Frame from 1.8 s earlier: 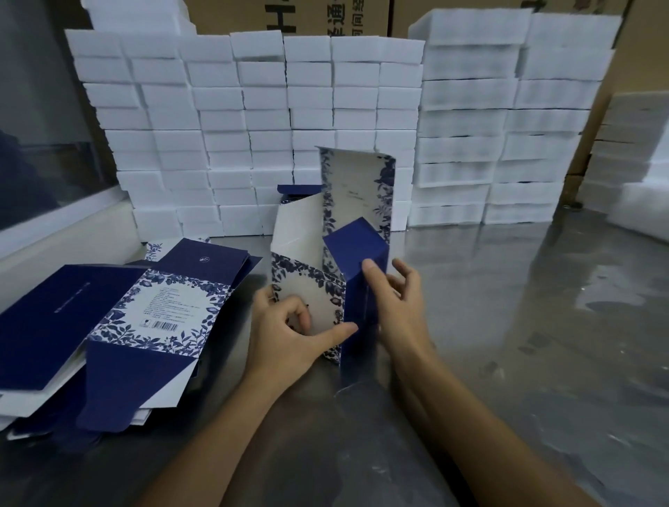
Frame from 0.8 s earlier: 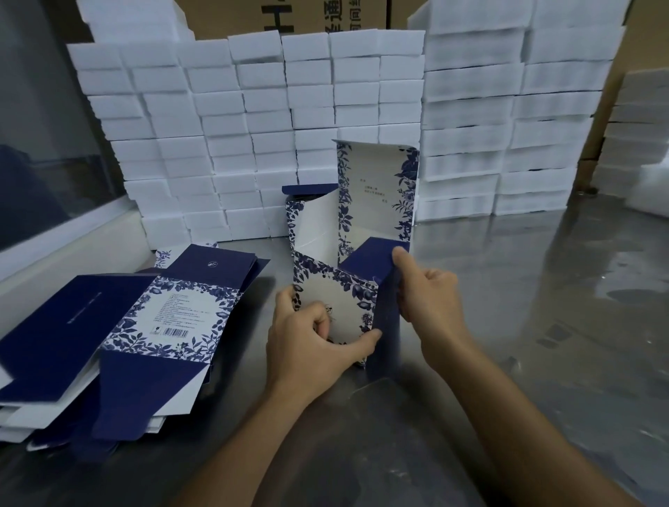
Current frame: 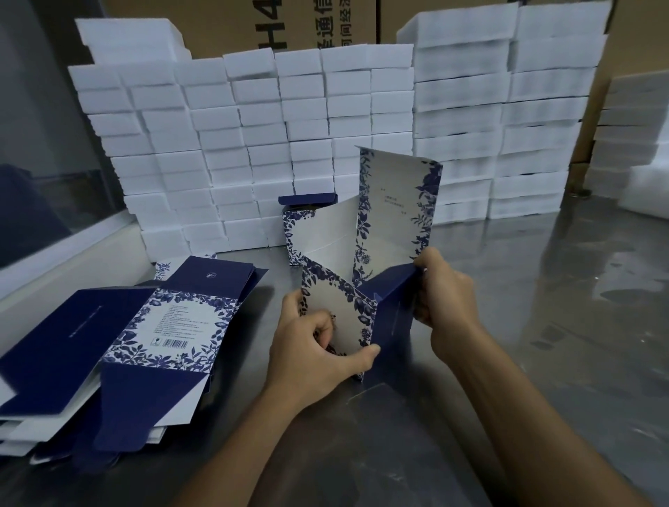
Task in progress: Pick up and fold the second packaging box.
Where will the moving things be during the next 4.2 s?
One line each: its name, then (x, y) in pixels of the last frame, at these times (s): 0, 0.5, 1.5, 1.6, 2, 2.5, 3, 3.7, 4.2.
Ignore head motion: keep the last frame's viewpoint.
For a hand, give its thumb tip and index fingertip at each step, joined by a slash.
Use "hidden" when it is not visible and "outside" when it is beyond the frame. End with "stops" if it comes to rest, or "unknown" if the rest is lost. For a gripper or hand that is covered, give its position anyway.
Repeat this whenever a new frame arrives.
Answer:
navy and white floral packaging box: (358, 296) (351, 292) (342, 307) (343, 307) (338, 303) (334, 305) (332, 305) (332, 307) (344, 302)
left hand: (372, 352)/(318, 349) (361, 325)/(309, 334) (314, 291)/(323, 273) (304, 286)/(320, 281) (297, 281)/(310, 266) (282, 278)/(298, 280) (284, 277)/(293, 257) (314, 289)/(277, 253) (327, 303)/(299, 262)
right hand: (414, 261)/(425, 279) (389, 252)/(388, 269) (379, 266)/(362, 252) (377, 263)/(363, 252) (376, 262)/(360, 258) (379, 262)/(360, 267) (377, 263)/(360, 276) (370, 269)/(391, 248) (391, 257)/(364, 262)

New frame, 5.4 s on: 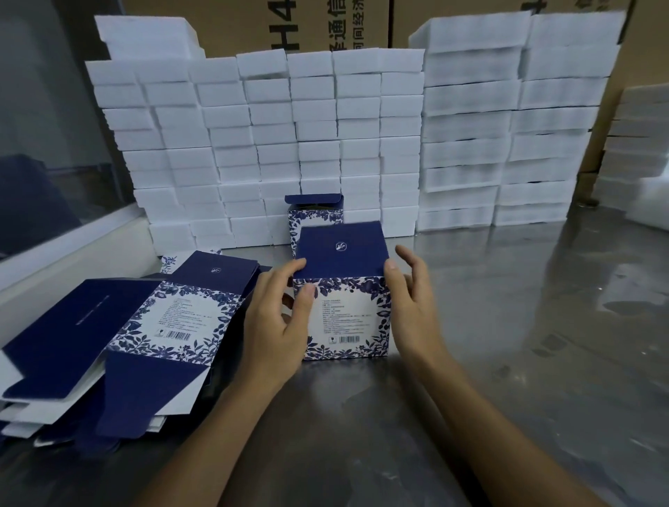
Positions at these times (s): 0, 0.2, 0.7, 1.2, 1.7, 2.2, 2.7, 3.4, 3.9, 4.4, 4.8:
left hand: (307, 283)/(307, 258) (301, 280)/(310, 265) (309, 281)/(318, 275) (308, 280)/(314, 278) (311, 279)/(317, 274) (292, 281)/(305, 275) (362, 309)/(327, 260) (306, 286)/(309, 256) (316, 284)/(314, 260) (306, 284)/(312, 270) (305, 283)/(313, 273)
right hand: (389, 259)/(390, 245) (380, 265)/(369, 249) (331, 287)/(326, 278) (350, 278)/(351, 275) (367, 273)/(369, 276) (389, 256)/(401, 246) (360, 287)/(401, 249) (369, 290)/(411, 245) (357, 291)/(373, 251) (337, 288)/(329, 275) (333, 280)/(329, 281)

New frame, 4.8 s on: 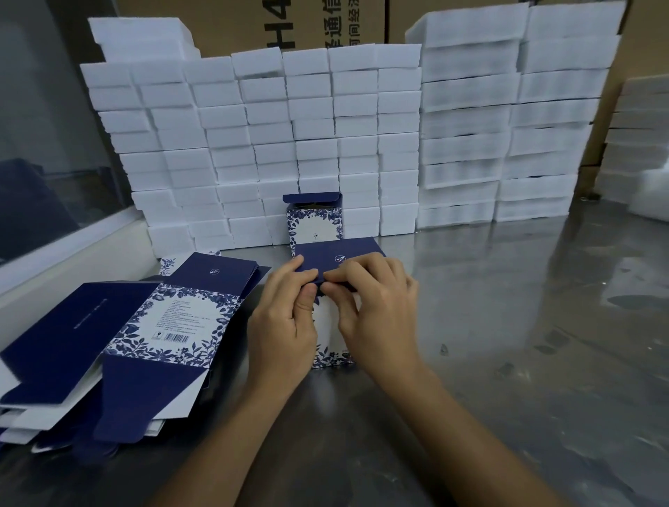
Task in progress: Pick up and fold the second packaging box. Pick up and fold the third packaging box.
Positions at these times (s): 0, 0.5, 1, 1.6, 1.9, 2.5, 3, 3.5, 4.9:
navy and white floral packaging box: (340, 302) (341, 301) (335, 296) (379, 263) (383, 244) (359, 229) (348, 228) stops
navy and white floral packaging box: (155, 327) (155, 327) (155, 327) (155, 327) (155, 327) (155, 327) (155, 327) (155, 327) (144, 336)
left hand: (303, 283)/(311, 272) (303, 282)/(309, 272) (303, 287)/(307, 263) (337, 324)/(339, 322) (315, 308)/(317, 312) (321, 303)/(319, 304) (321, 302)/(319, 303) (324, 301)/(319, 300) (218, 309)/(209, 309)
right hand: (331, 279)/(327, 279) (369, 275)/(365, 273) (366, 292)/(350, 266) (369, 275)/(373, 236) (374, 254)/(379, 216) (350, 238)/(352, 201) (336, 239)/(339, 200) (316, 275)/(319, 260) (368, 303)/(366, 314)

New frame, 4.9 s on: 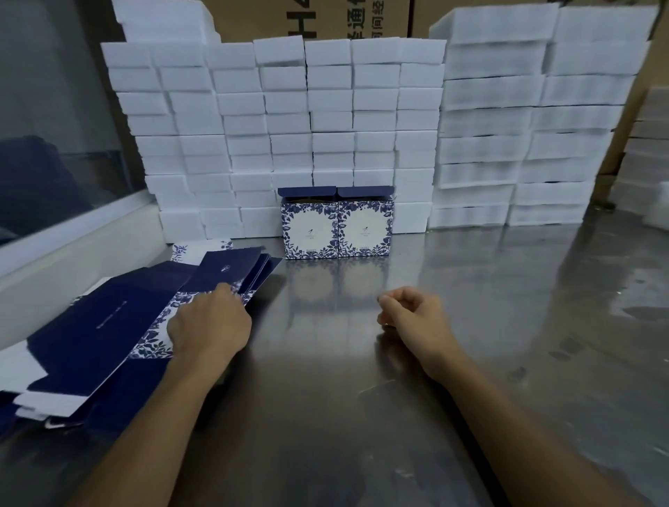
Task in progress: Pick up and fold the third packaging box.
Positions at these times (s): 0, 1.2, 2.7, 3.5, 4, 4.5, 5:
navy and white floral packaging box: (157, 319) (292, 264) (382, 289) (394, 246) (379, 240) (344, 251) (325, 257)
left hand: (231, 297)/(220, 297) (354, 303)/(367, 291) (280, 309)/(271, 262) (322, 312)/(312, 254) (329, 282)/(339, 277) (329, 284)/(340, 263) (333, 276)/(316, 242)
right hand: (381, 299)/(379, 310) (373, 272)/(339, 278) (440, 281)/(428, 281) (452, 248)/(400, 241) (444, 238)/(411, 217) (405, 243)/(385, 227) (338, 312)/(359, 243)

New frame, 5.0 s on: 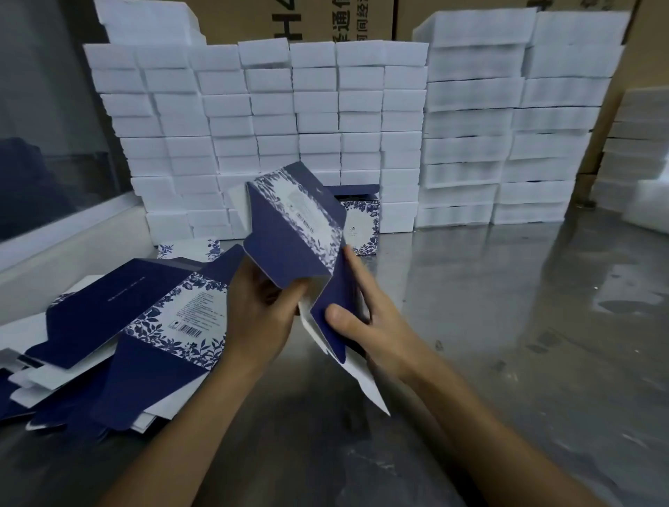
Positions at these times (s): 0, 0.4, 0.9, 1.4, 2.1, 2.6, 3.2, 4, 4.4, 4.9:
navy and white floral packaging box: (305, 256) (306, 260) (322, 257) (304, 254) (320, 261) (323, 261) (326, 255) (329, 262) (327, 266) (327, 268)
left hand: (313, 274)/(298, 241) (293, 266)/(290, 256) (265, 256)/(260, 249) (249, 250)/(256, 278) (266, 273)/(269, 293) (284, 275)/(277, 314) (309, 292)/(325, 310) (321, 307)/(326, 350) (313, 316)/(313, 351) (309, 316)/(302, 342)
right hand: (318, 309)/(342, 242) (326, 314)/(327, 247) (401, 244)/(385, 245) (384, 259)/(376, 260) (362, 275)/(360, 266) (362, 278)/(368, 257) (335, 293)/(343, 327) (359, 278)/(359, 324) (376, 270)/(374, 319) (385, 273)/(382, 312)

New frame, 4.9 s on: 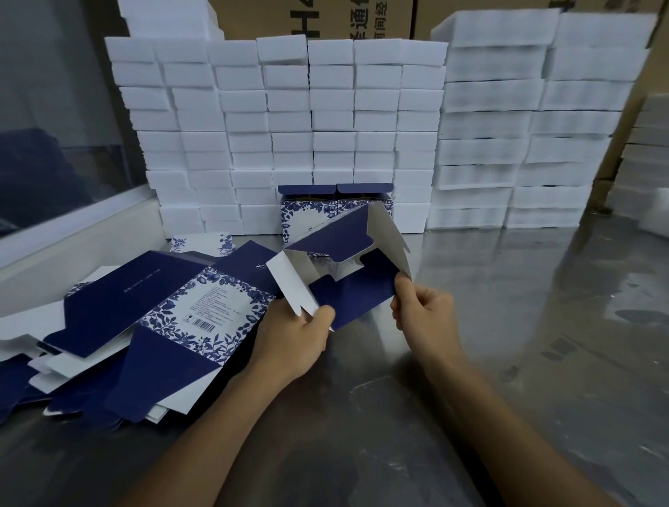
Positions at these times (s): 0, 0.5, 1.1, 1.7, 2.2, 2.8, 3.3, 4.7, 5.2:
navy and white floral packaging box: (342, 267) (354, 280) (344, 281) (345, 284) (341, 284) (341, 282) (349, 284) (357, 294) (360, 290)
left hand: (323, 314)/(315, 339) (328, 298)/(318, 276) (317, 264)/(317, 263) (330, 272)/(327, 270) (327, 271)/(321, 268) (324, 268)/(318, 266) (333, 274)/(328, 267) (315, 277)/(310, 296) (330, 300)/(321, 302)
right hand: (399, 274)/(395, 312) (394, 261)/(387, 239) (366, 280)/(380, 243) (389, 272)/(385, 274) (373, 291)/(380, 300) (368, 322)/(378, 325) (362, 285)/(395, 240) (382, 266)/(378, 279) (381, 265)/(382, 274)

